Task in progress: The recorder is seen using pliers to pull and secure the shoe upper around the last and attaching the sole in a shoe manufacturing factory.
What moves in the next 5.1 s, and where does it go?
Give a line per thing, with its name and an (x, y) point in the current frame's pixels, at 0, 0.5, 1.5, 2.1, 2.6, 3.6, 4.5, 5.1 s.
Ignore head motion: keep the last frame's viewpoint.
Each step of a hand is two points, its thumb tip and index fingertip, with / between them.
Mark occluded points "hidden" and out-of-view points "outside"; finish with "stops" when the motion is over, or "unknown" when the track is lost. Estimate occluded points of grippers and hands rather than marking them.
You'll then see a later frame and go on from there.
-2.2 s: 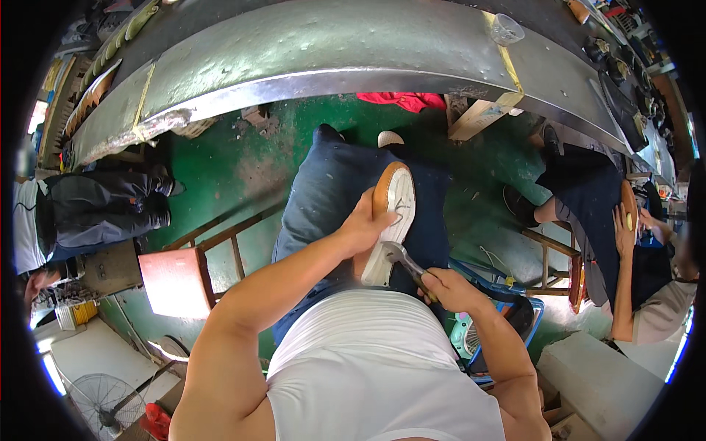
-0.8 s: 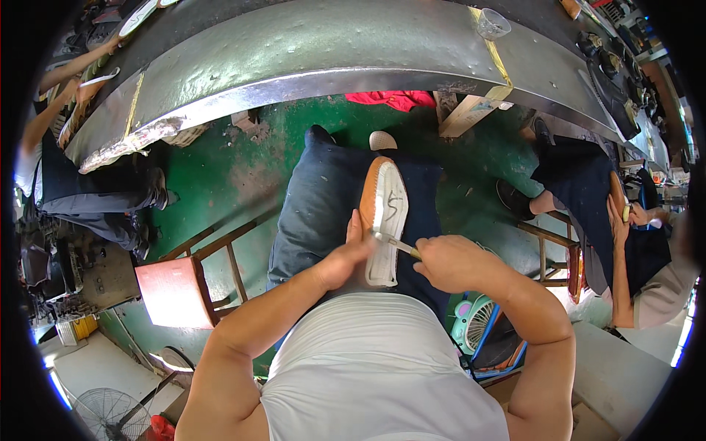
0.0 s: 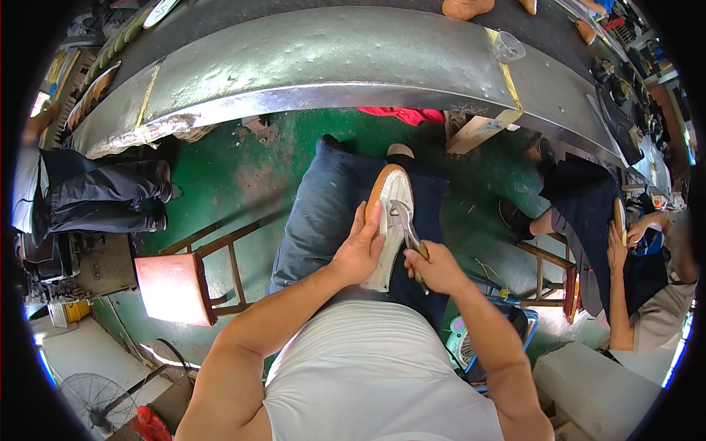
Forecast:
metal lasting pliers: (411, 237) (410, 224) (425, 225) (409, 199) (403, 247) (430, 228) (430, 206) (424, 211)
tan shoe marked 5: (388, 224) (391, 223) (391, 219) (387, 226) (384, 234) outside outside outside
left hand: (380, 238)/(373, 199) (380, 238)/(368, 200) (385, 237)/(388, 202) (383, 239)/(393, 210) (381, 270)/(362, 221) outside outside outside
right hand: (407, 254)/(411, 262) (413, 246)/(419, 250) (429, 246)/(432, 251) (417, 212)/(430, 218) (413, 265)/(425, 266) (436, 236)/(425, 249) (440, 189)/(422, 207) (427, 188)/(416, 194)

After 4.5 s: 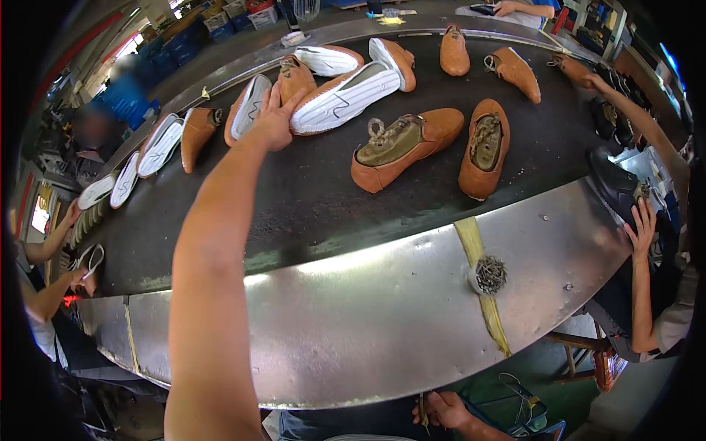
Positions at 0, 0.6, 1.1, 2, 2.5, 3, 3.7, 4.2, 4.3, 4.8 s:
metal lasting pliers: (422, 410) (419, 412) (416, 410) (416, 418) (417, 418) outside outside outside outside outside
tan shoe marked 2: (344, 99) (344, 99) (331, 122) (219, 384) (210, 381) outside outside outside outside outside
tan shoe marked 2: (296, 79) (283, 95) (291, 108) (166, 321) (176, 331) stops
left hand: (289, 127)/(302, 93) (283, 121)/(274, 96) (312, 139)/(283, 134) (254, 338)/(205, 275) (228, 315)/(215, 276) outside/(328, 436) outside/(334, 436) outside/(323, 427) (330, 440)/(323, 421) (329, 438)/(322, 418)
right hand: (430, 393)/(417, 408) (419, 388)/(409, 393) (424, 398)/(412, 410) (424, 416)/(412, 425) (425, 417)/(413, 426) outside outside outside outside outside

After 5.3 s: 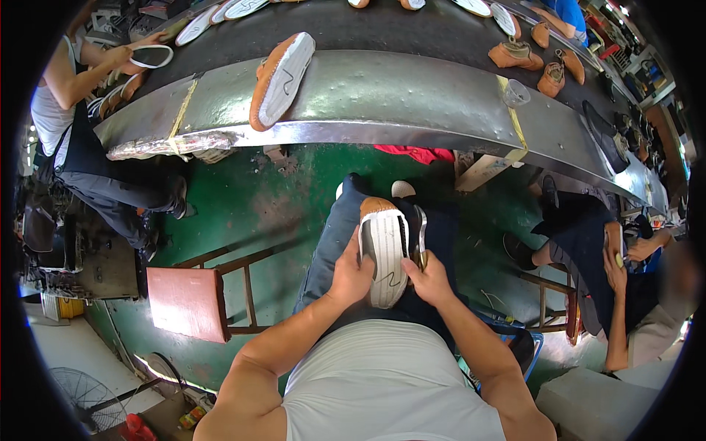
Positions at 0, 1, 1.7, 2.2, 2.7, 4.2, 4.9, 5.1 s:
metal lasting pliers: (421, 239) (416, 282) (420, 262) (434, 258) (426, 239) (429, 277) (444, 249) (435, 249)
tan shoe marked 2: (384, 251) (409, 259) (405, 251) (406, 248) (404, 252) (416, 253) (422, 255) (413, 258)
left hand: (369, 255)/(360, 229) (388, 290)/(385, 251) (380, 252)/(380, 244) (396, 262)/(399, 235) (390, 271)/(374, 242) (397, 263)/(394, 260) (411, 265)/(400, 271) (397, 229)/(405, 240)
right hand: (404, 263)/(414, 258) (444, 296)/(442, 281) (436, 280)/(438, 260) (440, 282)/(447, 283) (434, 255)/(440, 262) (441, 304)/(440, 282) (463, 270)/(468, 268) (452, 271)/(461, 269)

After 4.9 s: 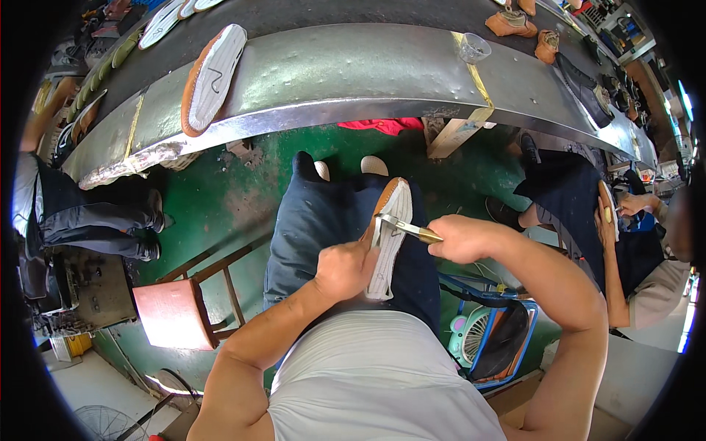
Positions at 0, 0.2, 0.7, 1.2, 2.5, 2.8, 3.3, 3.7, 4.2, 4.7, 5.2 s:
metal lasting pliers: (408, 228) (401, 229) (388, 249) (411, 215) (390, 281) (393, 292) (408, 294) (398, 225) (388, 284) (396, 279) (396, 279)
tan shoe marked 2: (386, 237) (380, 238) (367, 233) (372, 237) (368, 243) (378, 240) (379, 243) (373, 238) (330, 141) (329, 131) (322, 67)
left hand: (375, 250)/(365, 257) (359, 211)/(371, 221) (365, 216)/(368, 209) (380, 221)/(376, 216) (374, 228)/(370, 219) (378, 248)/(367, 218) (372, 279)/(350, 238) (364, 258)/(346, 225) (297, 125)/(354, 121) (297, 113)/(351, 107) (338, 92)/(320, 84)
right hand: (432, 248)/(439, 245) (420, 251)/(431, 246) (381, 266)/(382, 276) (409, 230)/(411, 245) (397, 296)/(400, 287) (411, 303)/(417, 296) (421, 312)/(427, 319) (402, 232)/(402, 248) (401, 288)/(409, 263) (350, 207)/(372, 121) (341, 156)/(363, 88)

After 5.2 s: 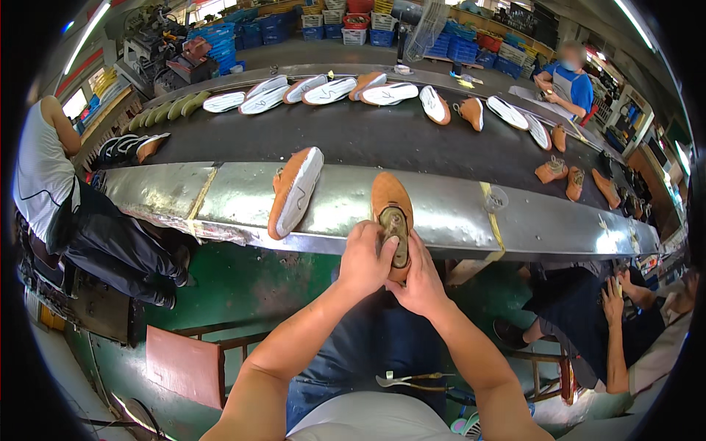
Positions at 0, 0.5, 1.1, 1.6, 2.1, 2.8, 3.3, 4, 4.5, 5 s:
metal lasting pliers: (411, 381) (411, 381) (411, 381) (417, 387) (409, 356) (384, 330) (390, 307) (405, 391) (408, 389) (410, 386)
tan shoe marked 2: (393, 224) (383, 155) (401, 140) stops
tan shoe marked 2: (295, 192) (303, 175) (298, 233) (383, 348) (374, 345) (363, 340) (370, 341) (385, 331) (389, 358) (393, 358)
left hand: (395, 238)/(380, 226) (306, 177)/(290, 148) (284, 261)/(273, 228) (410, 344)/(397, 311) (385, 331)/(385, 300) (349, 322)/(362, 293) (371, 316)/(367, 294) (379, 352)/(370, 305) (382, 347)/(392, 334) (383, 334)/(394, 327)
right hand: (385, 283)/(411, 236) (380, 191)/(404, 159) (401, 297)/(410, 271) (437, 402)/(435, 385) (406, 378)/(403, 370) (385, 338)/(387, 331) (377, 326)/(394, 314) (421, 371)/(414, 366) (402, 352)/(384, 354) (409, 367)/(408, 375)

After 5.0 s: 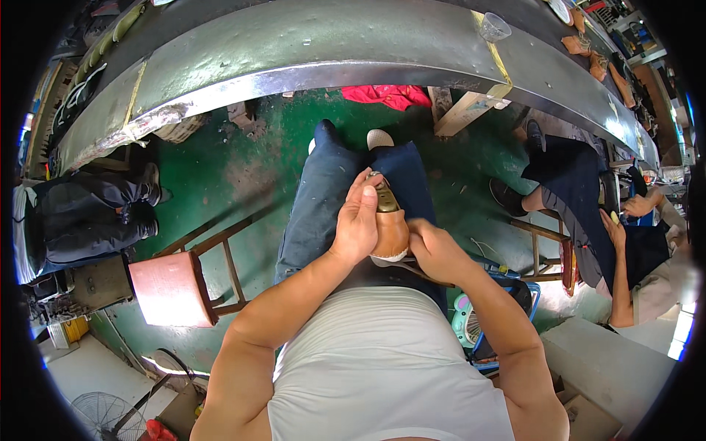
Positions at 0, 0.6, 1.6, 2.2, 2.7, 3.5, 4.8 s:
metal lasting pliers: (413, 266) (413, 266) (413, 266) (408, 271) (429, 246) (405, 226) (410, 183)
tan shoe marked 2: (386, 220) (376, 218) (388, 214) (377, 204) (392, 212) (393, 212) (390, 203)
left hand: (369, 189)/(383, 179) (373, 181)/(364, 175) (335, 162)/(340, 155) (361, 176)/(359, 192) (389, 242)/(372, 191) (386, 244)/(375, 197) (376, 218)/(367, 180)
right hand: (407, 233)/(407, 243) (388, 243)/(387, 191) (410, 249)/(405, 190) (422, 285)/(424, 259) (442, 274)/(442, 260) (426, 252)/(435, 243) (414, 203)/(422, 203)

